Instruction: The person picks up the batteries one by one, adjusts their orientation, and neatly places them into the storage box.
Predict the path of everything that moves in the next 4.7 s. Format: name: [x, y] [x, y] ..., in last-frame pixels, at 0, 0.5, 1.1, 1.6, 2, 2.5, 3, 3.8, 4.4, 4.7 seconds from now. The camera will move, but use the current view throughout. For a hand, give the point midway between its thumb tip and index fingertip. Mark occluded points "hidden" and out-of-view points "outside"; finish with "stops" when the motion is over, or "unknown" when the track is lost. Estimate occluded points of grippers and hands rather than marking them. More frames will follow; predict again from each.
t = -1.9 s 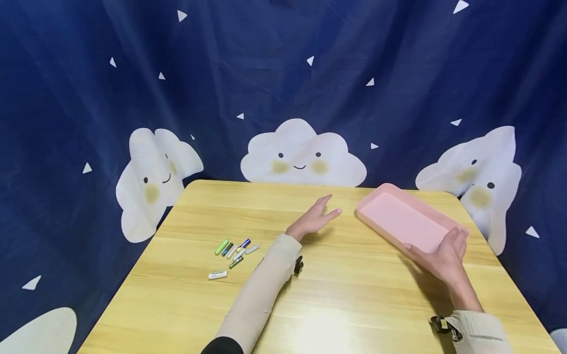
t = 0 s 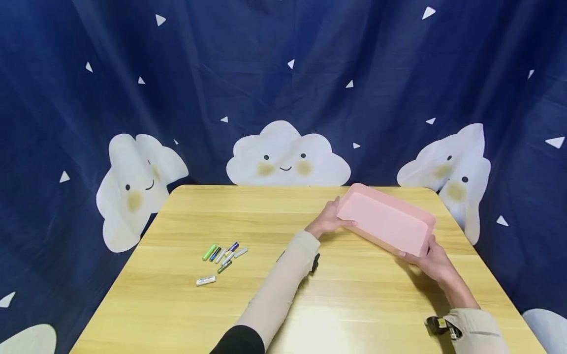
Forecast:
pink storage box: [385, 220] [378, 220] [364, 219] [353, 219] [343, 219] [330, 221] [318, 222] [303, 228] stops
left hand: [347, 210] [346, 213] [331, 214] [320, 216] [312, 221] [297, 224] [284, 229] [268, 236] stops
right hand: [411, 245] [404, 244] [396, 239] [379, 237] [374, 235] [360, 234] [348, 235] [338, 238] stops

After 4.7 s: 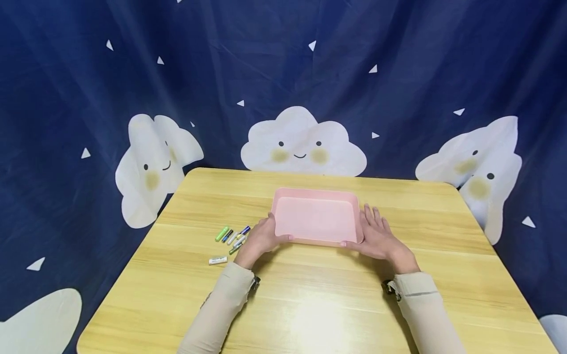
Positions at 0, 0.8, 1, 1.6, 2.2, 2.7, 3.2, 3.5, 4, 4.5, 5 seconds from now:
left hand: [279, 224] [280, 224] [279, 222] [246, 207] [219, 220] [217, 233] [218, 234] [220, 235] [221, 236] [220, 235] [221, 227]

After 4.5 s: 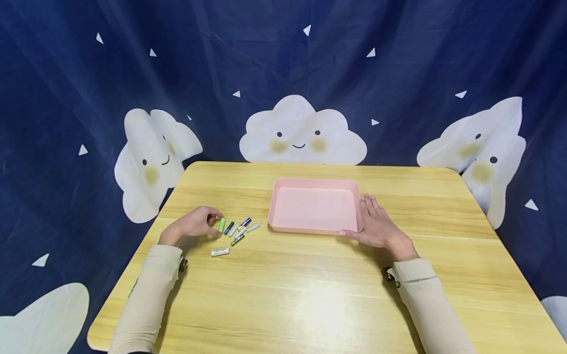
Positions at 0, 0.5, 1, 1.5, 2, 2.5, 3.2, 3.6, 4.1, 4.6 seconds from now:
bright green battery: [222, 225] [222, 217] [231, 207] [243, 199] [253, 194] [261, 194] [271, 197] [276, 199] stops
left hand: [220, 228] [221, 220] [230, 210] [241, 201] [251, 195] [259, 195] [270, 198] [274, 201] stops

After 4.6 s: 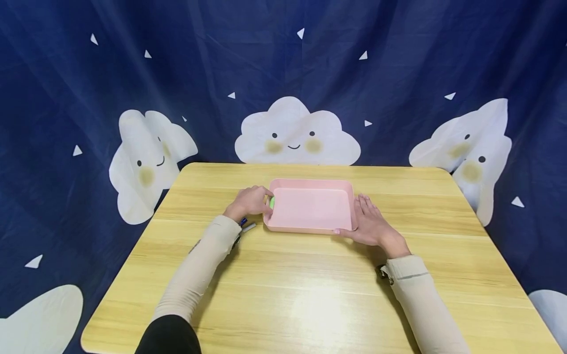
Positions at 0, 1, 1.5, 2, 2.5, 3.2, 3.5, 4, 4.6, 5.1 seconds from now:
left hand: [271, 204] [271, 205] [272, 204] [270, 192] [255, 190] [234, 200] [233, 208] [236, 222] [238, 225] [239, 226]

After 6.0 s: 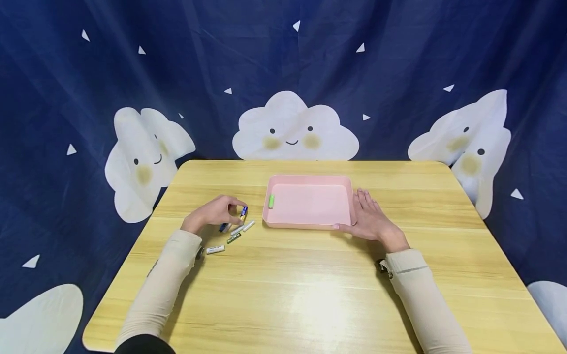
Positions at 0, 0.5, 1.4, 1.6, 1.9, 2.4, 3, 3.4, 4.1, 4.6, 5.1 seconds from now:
blue and yellow battery: [244, 213] [246, 206] [258, 196] [261, 194] [267, 194] [273, 196] [274, 199] stops
left hand: [243, 216] [247, 207] [257, 197] [260, 195] [267, 195] [272, 197] stops

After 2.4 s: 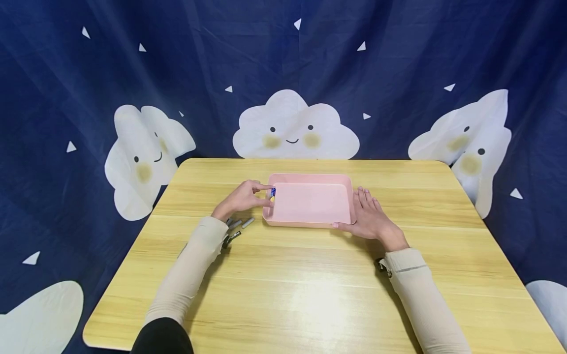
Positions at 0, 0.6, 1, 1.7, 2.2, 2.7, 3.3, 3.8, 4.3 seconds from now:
left hand: [272, 196] [274, 198] [276, 200] [275, 201] [275, 200] [276, 197] [263, 186] [245, 188] [230, 202]

